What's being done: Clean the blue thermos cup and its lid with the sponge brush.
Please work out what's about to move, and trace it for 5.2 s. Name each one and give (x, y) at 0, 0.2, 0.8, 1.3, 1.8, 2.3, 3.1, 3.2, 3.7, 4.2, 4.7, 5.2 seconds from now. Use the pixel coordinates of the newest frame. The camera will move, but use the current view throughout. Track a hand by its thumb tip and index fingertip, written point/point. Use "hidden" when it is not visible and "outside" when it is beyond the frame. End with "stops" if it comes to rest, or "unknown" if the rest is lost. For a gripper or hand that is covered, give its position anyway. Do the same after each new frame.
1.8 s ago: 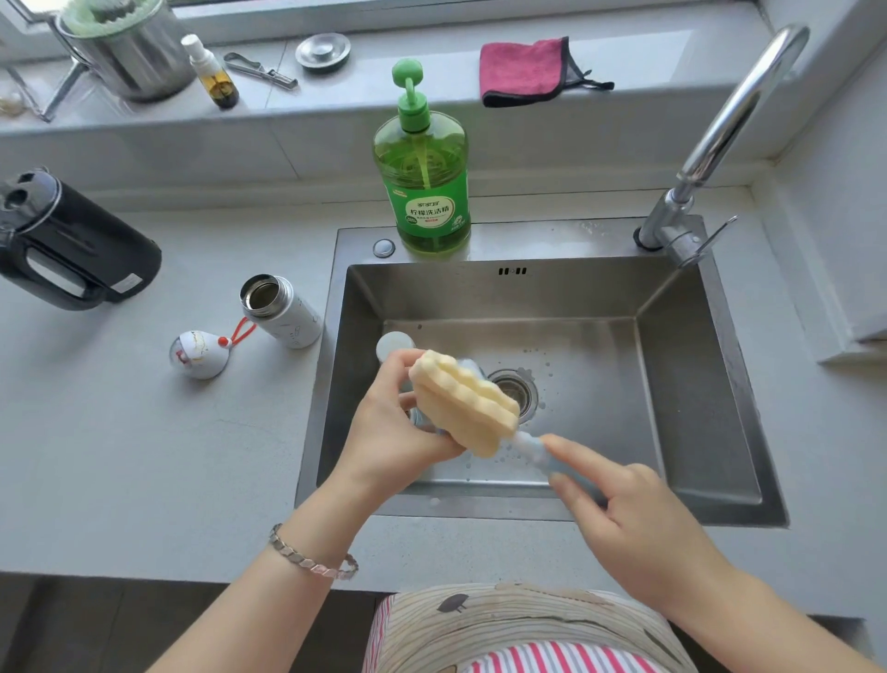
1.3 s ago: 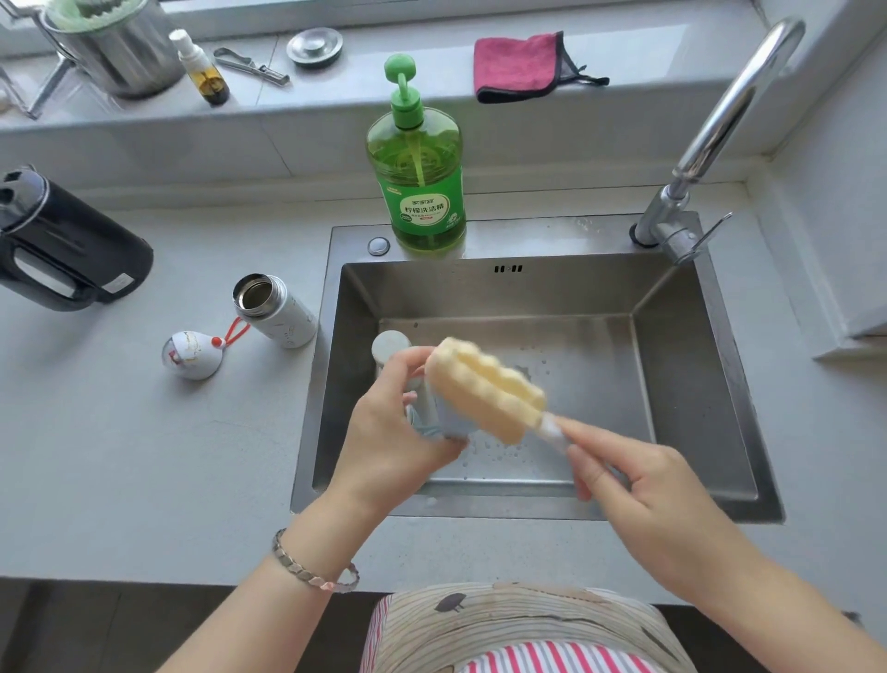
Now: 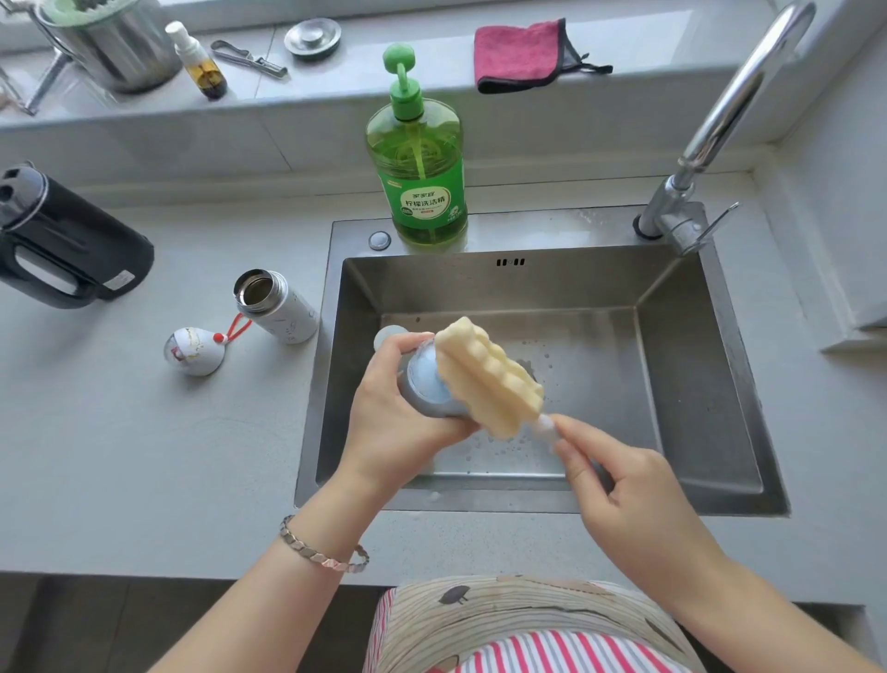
yellow sponge brush with blue handle: (524, 409) (537, 401) (543, 346) (588, 309) (571, 329) (519, 425) (532, 408) (538, 389) (529, 431) (544, 418) (528, 403) (539, 401)
blue thermos lid with loop strap: (434, 380) (446, 377) (492, 421) (511, 407) (469, 407) (455, 397) (453, 396) (462, 403) (436, 382) (445, 384) (458, 405) (433, 385)
left hand: (483, 425)/(443, 342) (497, 426)/(448, 345) (496, 371)/(510, 401) (523, 475)/(515, 343) (497, 451)/(472, 371) (500, 438)/(470, 360) (488, 435)/(465, 357) (498, 442)/(474, 360) (476, 423)/(450, 348) (482, 425)/(447, 348) (498, 443)/(470, 363) (472, 420)/(433, 350)
right hand: (558, 438)/(527, 420) (566, 431)/(537, 416) (514, 410)/(525, 387) (548, 351)/(556, 375) (589, 344)/(568, 333) (548, 451)/(523, 422) (578, 432)/(555, 402) (582, 418)/(561, 388) (566, 463)/(546, 420) (571, 452)/(545, 419) (560, 435)/(535, 410) (579, 445)/(553, 408)

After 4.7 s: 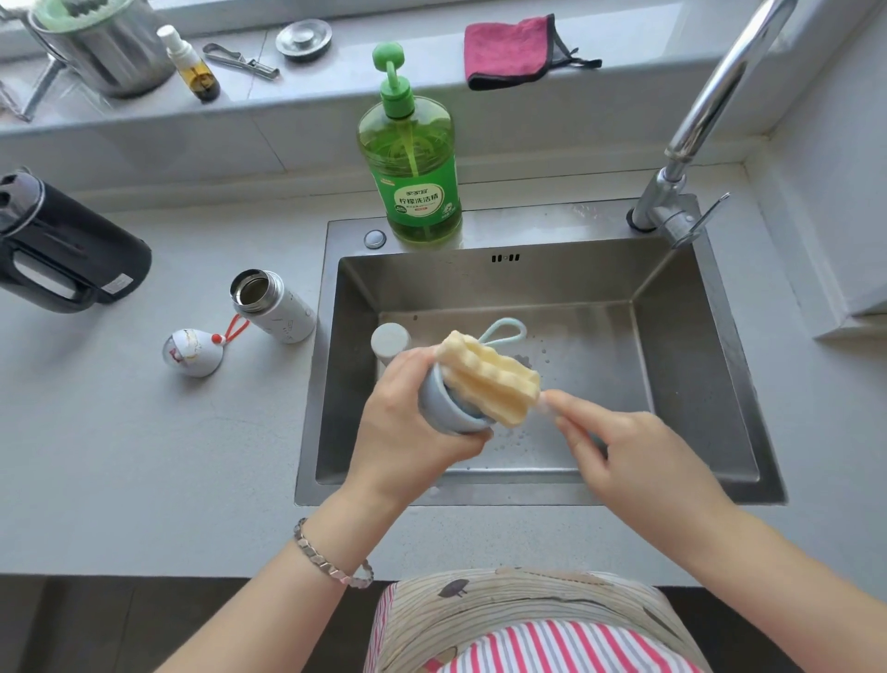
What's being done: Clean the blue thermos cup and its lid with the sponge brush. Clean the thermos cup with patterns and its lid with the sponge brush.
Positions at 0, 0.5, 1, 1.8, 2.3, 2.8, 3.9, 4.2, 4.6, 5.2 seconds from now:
yellow sponge brush with blue handle: (521, 394) (532, 391) (511, 397) (528, 378) (492, 359) (485, 359) (507, 373) (539, 382) (521, 390) (552, 369)
blue thermos lid with loop strap: (452, 397) (427, 378) (446, 399) (371, 392) (388, 401) stops
white patterned thermos cup: (273, 307) (273, 307) (273, 307) (273, 307) (273, 307) (273, 307) (449, 389) (479, 394) (487, 384) (476, 383)
left hand: (493, 434)/(463, 355) (467, 413)/(427, 343) (486, 435)/(454, 363) (383, 416)/(361, 375) (401, 423)/(377, 385) (391, 398)/(371, 355) (419, 387)/(433, 393) (455, 389)/(468, 393) (461, 393)/(470, 385) (442, 370)/(453, 383)
right hand: (553, 425)/(529, 401) (572, 434)/(546, 398) (546, 438)/(520, 403) (547, 392)/(534, 372) (509, 369)/(498, 351) (503, 375)/(492, 355) (533, 411)/(509, 377) (568, 422)/(538, 385) (560, 425)/(532, 388) (578, 413)/(555, 368)

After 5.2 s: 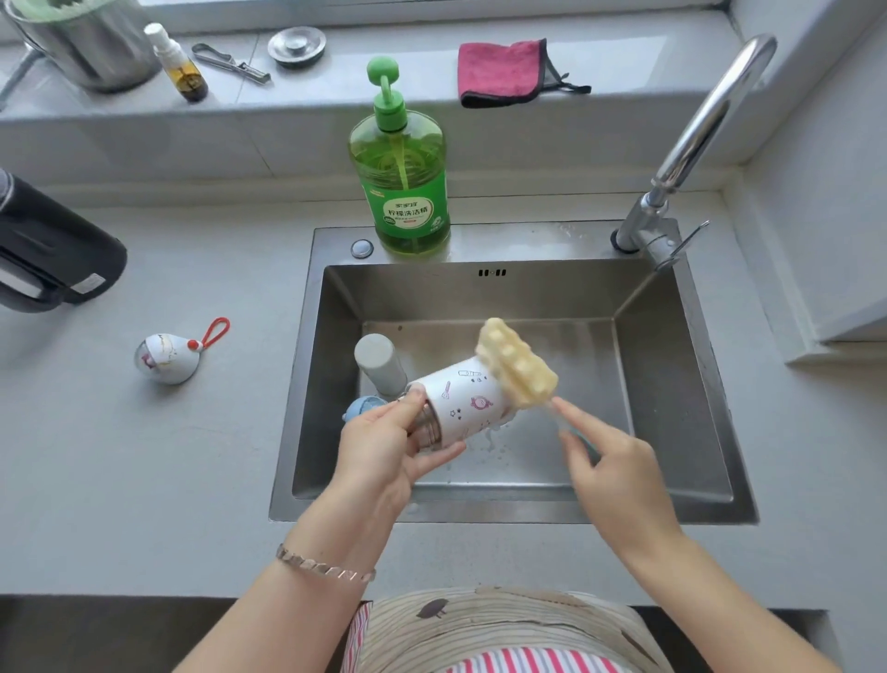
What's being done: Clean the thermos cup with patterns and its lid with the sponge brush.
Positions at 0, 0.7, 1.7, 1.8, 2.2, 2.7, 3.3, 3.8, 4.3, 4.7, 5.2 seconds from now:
yellow sponge brush with blue handle: (538, 389) (492, 432) (567, 364) (557, 365) (534, 399) (541, 387) (508, 416) (585, 378) (574, 367) (504, 406) (531, 399)
white patterned thermos cup: (462, 400) (476, 375) (494, 401) (474, 398) (453, 386) (462, 376) (466, 358) (472, 383) (516, 407) (474, 391) (463, 379)
left hand: (428, 386)/(438, 399) (422, 371)/(440, 385) (447, 422)/(461, 403) (438, 418)/(449, 402) (426, 396)/(435, 382) (438, 384)/(448, 376) (425, 363)/(438, 366) (431, 379)/(444, 385) (465, 395)/(482, 397) (436, 383)/(453, 392) (429, 379)/(444, 385)
right hand: (562, 433)/(541, 388) (524, 476)/(505, 428) (577, 373)/(553, 392) (574, 398)/(548, 377) (557, 448)/(525, 428) (553, 426)/(526, 403) (533, 447)/(504, 430) (597, 404)/(575, 397) (551, 380)/(551, 411) (527, 444)/(496, 436) (552, 440)/(525, 420)

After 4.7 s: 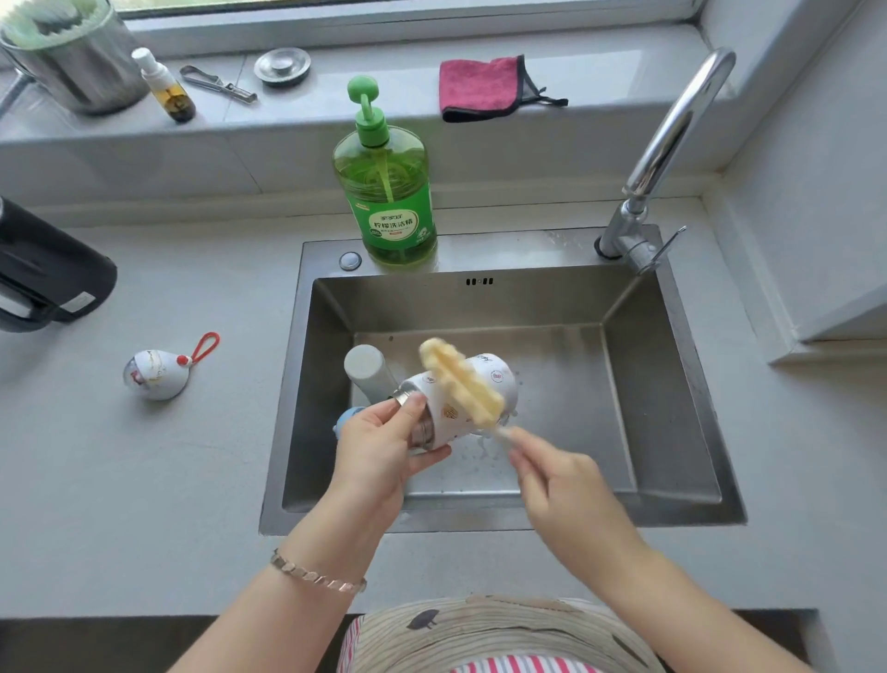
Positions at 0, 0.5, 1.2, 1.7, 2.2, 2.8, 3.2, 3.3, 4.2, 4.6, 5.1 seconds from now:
yellow sponge brush with blue handle: (486, 413) (513, 405) (531, 407) (534, 403) (535, 413) (531, 415) (539, 403) (536, 410) (533, 408) (540, 395) (526, 435)
white patterned thermos cup: (459, 400) (447, 388) (435, 361) (444, 419) (448, 415) (433, 397) (446, 401) (436, 394) (479, 447) (479, 415) (437, 448)
left hand: (419, 393)/(437, 401) (412, 388)/(427, 394) (395, 368)/(410, 368) (390, 418)/(412, 418) (394, 412)/(414, 413) (382, 400)/(404, 404) (383, 392)/(411, 402) (377, 389)/(406, 397) (443, 385)/(457, 406) (502, 392)/(480, 395) (476, 433)/(447, 412)
right hand: (510, 450)/(479, 444) (534, 446)/(507, 426) (545, 446)/(520, 424) (555, 429)/(533, 422) (550, 437)/(524, 429) (546, 439)/(526, 431) (552, 431)/(529, 428) (550, 437)/(528, 431) (496, 476)/(505, 438) (490, 448)/(504, 429) (545, 453)/(521, 443)

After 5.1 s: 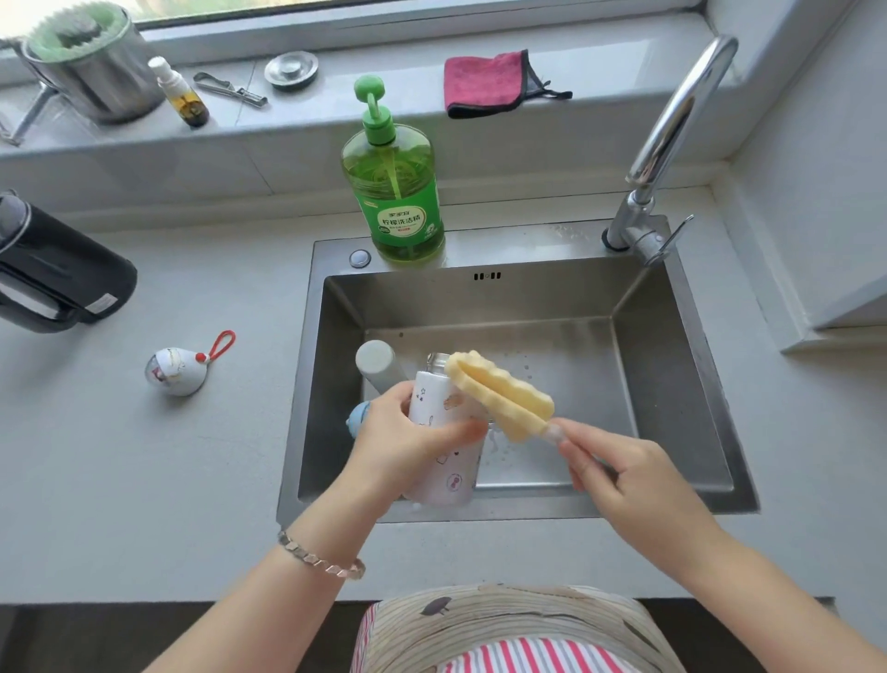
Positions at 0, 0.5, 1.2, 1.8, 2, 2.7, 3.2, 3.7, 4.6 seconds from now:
yellow sponge brush with blue handle: (532, 420) (538, 422) (549, 408) (550, 409) (542, 415) (542, 396) (527, 395) (546, 418) (535, 401)
white patterned thermos cup: (446, 434) (444, 415) (444, 409) (444, 414) (435, 415) (434, 398) (436, 408) (410, 399) (439, 428)
left hand: (484, 420)/(456, 400) (479, 449)/(448, 382) (436, 440)/(436, 365) (434, 445)/(437, 372) (430, 443)/(436, 369) (475, 414)/(436, 352) (472, 401)/(430, 366) (446, 425)/(418, 363) (450, 464)/(447, 375)
right hand: (551, 437)/(528, 428) (568, 447)/(539, 437) (574, 420)/(554, 432) (574, 426)/(550, 427) (568, 429)/(544, 427) (557, 406)/(535, 425) (543, 412)/(525, 435) (564, 427)/(548, 447) (541, 389)/(556, 423)

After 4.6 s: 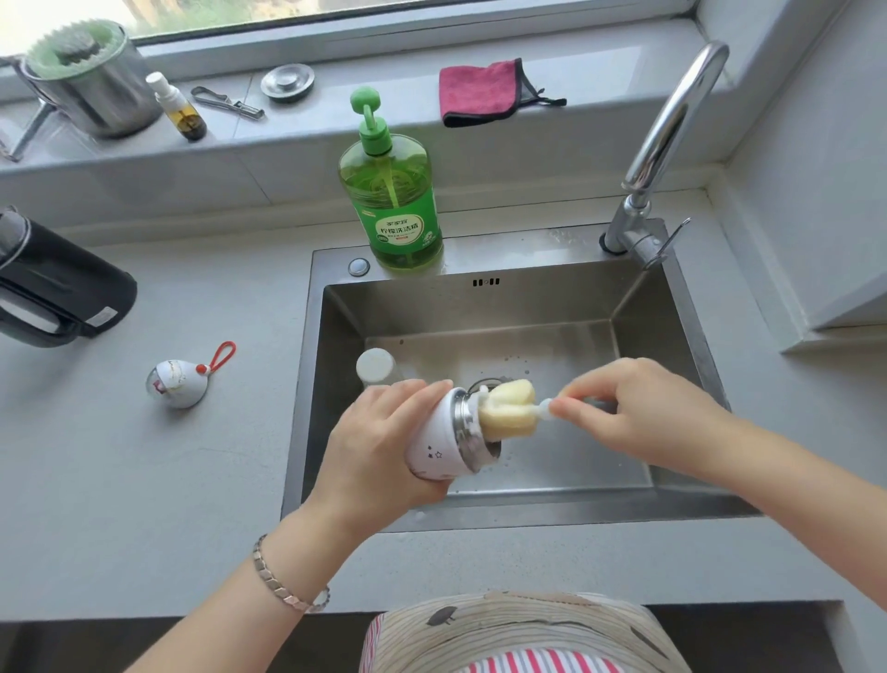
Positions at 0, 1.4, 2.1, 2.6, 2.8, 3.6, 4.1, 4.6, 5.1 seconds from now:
yellow sponge brush with blue handle: (536, 409) (475, 423) (476, 431) (476, 407) (485, 410) (497, 412) (492, 395) (484, 431) (473, 421)
white patterned thermos cup: (441, 437) (448, 440) (452, 455) (448, 435) (447, 444) (453, 438) (457, 434) (433, 435) (443, 452)
left hand: (453, 473)/(448, 384) (484, 471)/(468, 399) (486, 498)/(465, 410) (482, 485)/(461, 394) (478, 491)/(460, 398) (487, 484)/(460, 391) (495, 478)/(460, 388) (471, 475)/(440, 391) (477, 487)/(455, 413)
right hand: (542, 397)/(558, 430) (518, 411)/(511, 421) (525, 371)/(505, 407) (541, 362)/(515, 395) (553, 352)/(533, 384) (564, 345)/(540, 378) (576, 319)/(540, 358) (556, 356)/(532, 396) (552, 348)/(525, 387)

